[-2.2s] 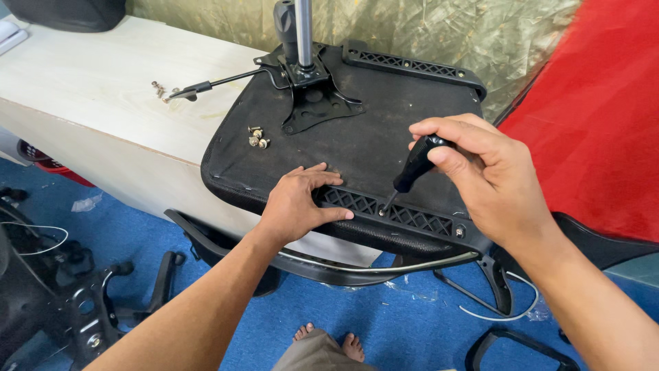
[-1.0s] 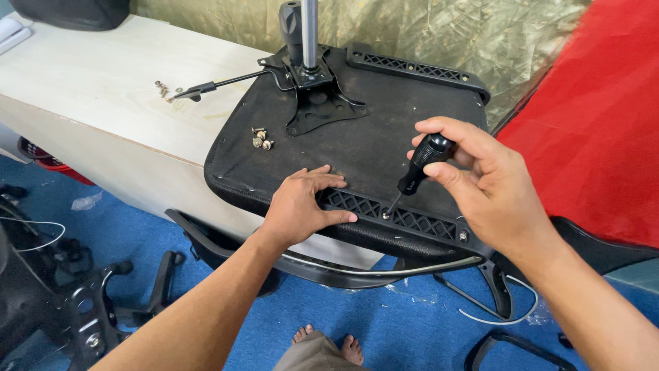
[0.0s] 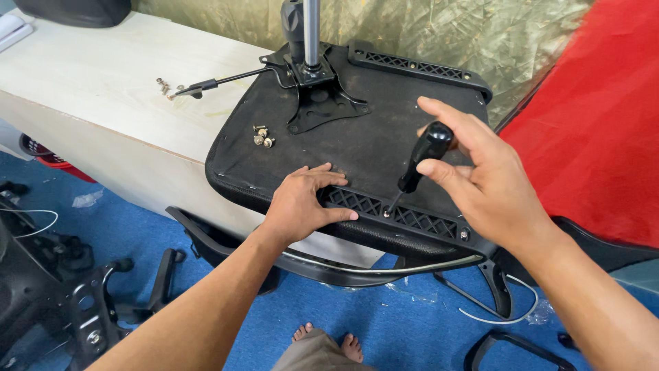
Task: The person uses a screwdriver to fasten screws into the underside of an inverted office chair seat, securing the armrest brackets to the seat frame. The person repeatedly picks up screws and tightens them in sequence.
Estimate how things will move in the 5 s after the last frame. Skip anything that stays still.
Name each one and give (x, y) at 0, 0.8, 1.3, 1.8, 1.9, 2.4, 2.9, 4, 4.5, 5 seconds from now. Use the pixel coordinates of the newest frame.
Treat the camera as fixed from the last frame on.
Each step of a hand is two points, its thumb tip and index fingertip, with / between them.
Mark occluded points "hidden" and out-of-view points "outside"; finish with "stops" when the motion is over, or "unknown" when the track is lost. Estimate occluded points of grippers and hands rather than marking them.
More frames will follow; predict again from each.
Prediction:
black-handled screwdriver: (418, 166) (416, 165) (414, 163) (410, 164) (406, 165) (413, 161) (418, 161) (409, 162) (405, 158) (400, 134)
left hand: (356, 220)/(343, 182) (355, 223)/(343, 184) (355, 221)/(342, 184) (354, 221)/(343, 184) (354, 221)/(343, 183) (354, 221)/(342, 183) (352, 221)/(341, 184) (351, 221)/(339, 183) (347, 220)/(335, 182) (326, 235)/(314, 173)
right hand: (421, 168)/(423, 103) (424, 163)/(415, 119) (409, 167)/(419, 120) (422, 159)/(404, 118) (419, 165)/(397, 130) (416, 166)/(418, 121) (412, 165)/(428, 113) (414, 167)/(417, 121) (405, 165)/(415, 113) (398, 138)/(425, 85)

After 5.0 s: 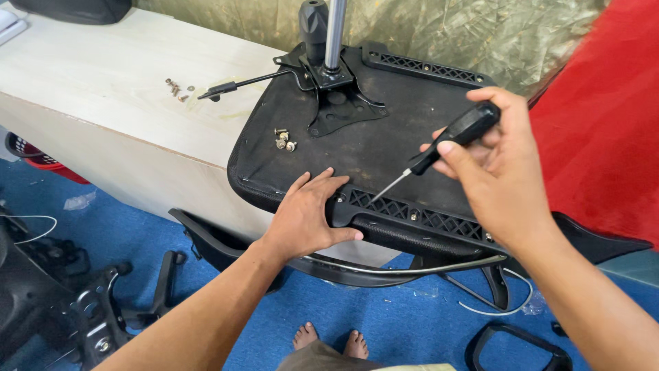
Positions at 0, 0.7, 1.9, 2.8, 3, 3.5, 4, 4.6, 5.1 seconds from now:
black-handled screwdriver: (445, 144) (397, 147) (363, 144) (358, 144) (361, 146) (356, 147) (362, 142) (358, 142) (357, 144)
left hand: (358, 241)/(341, 180) (351, 242)/(340, 181) (349, 240)/(343, 182) stops
right hand: (444, 148)/(472, 97) (397, 156)/(414, 106) (370, 142)/(362, 99) (366, 142)/(354, 92) (372, 148)/(362, 103) (362, 151)/(355, 105) (373, 148)/(363, 94) (355, 150)/(358, 82) (364, 147)/(353, 99)

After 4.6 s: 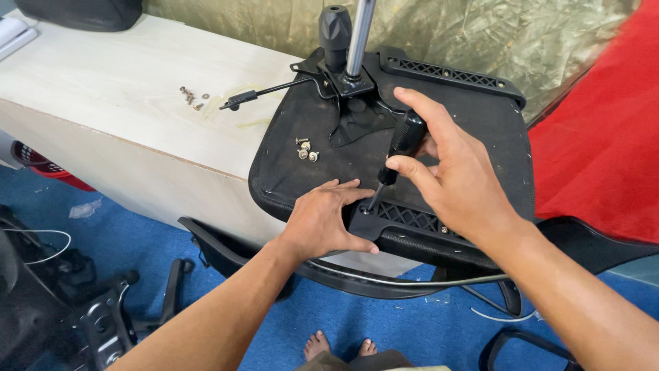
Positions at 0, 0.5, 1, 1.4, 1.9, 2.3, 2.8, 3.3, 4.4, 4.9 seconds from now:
black-handled screwdriver: (397, 156) (399, 159) (402, 159) (392, 160) (402, 155) (396, 156) (403, 159) (417, 162) (428, 162) (511, 174)
left hand: (372, 256)/(369, 191) (372, 255)/(369, 190) (372, 257)/(370, 191) (372, 257)/(370, 192) (371, 257)/(368, 191) (372, 257)/(370, 192) (370, 257)/(368, 192) (372, 254)/(368, 192) (370, 252)/(366, 192) (418, 245)/(410, 203)
right hand: (393, 164)/(400, 94) (405, 161)/(398, 113) (399, 160)/(409, 114) (402, 167)/(388, 113) (400, 165)/(409, 102) (398, 164)/(400, 111) (395, 164)/(416, 114) (408, 170)/(438, 94) (427, 158)/(448, 117) (515, 169)/(541, 129)

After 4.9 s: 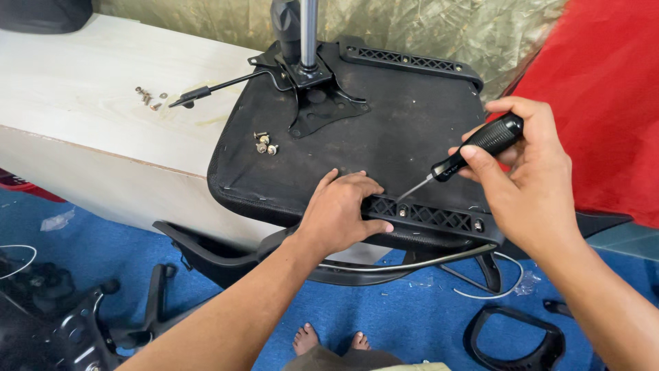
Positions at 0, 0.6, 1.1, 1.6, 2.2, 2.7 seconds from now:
black-handled screwdriver: (466, 155) (477, 169) (455, 163) (450, 166) (448, 171) (525, 159)
left hand: (388, 232)/(379, 191) (397, 230)/(389, 196) (399, 231)/(389, 196) (399, 232)/(389, 196) (399, 234)/(389, 199) (428, 239)/(418, 201)
right hand: (470, 150)/(491, 108) (476, 168)/(494, 128) (466, 160)/(452, 117) (464, 163)/(449, 134) (457, 170)/(452, 135) (536, 161)/(549, 114)

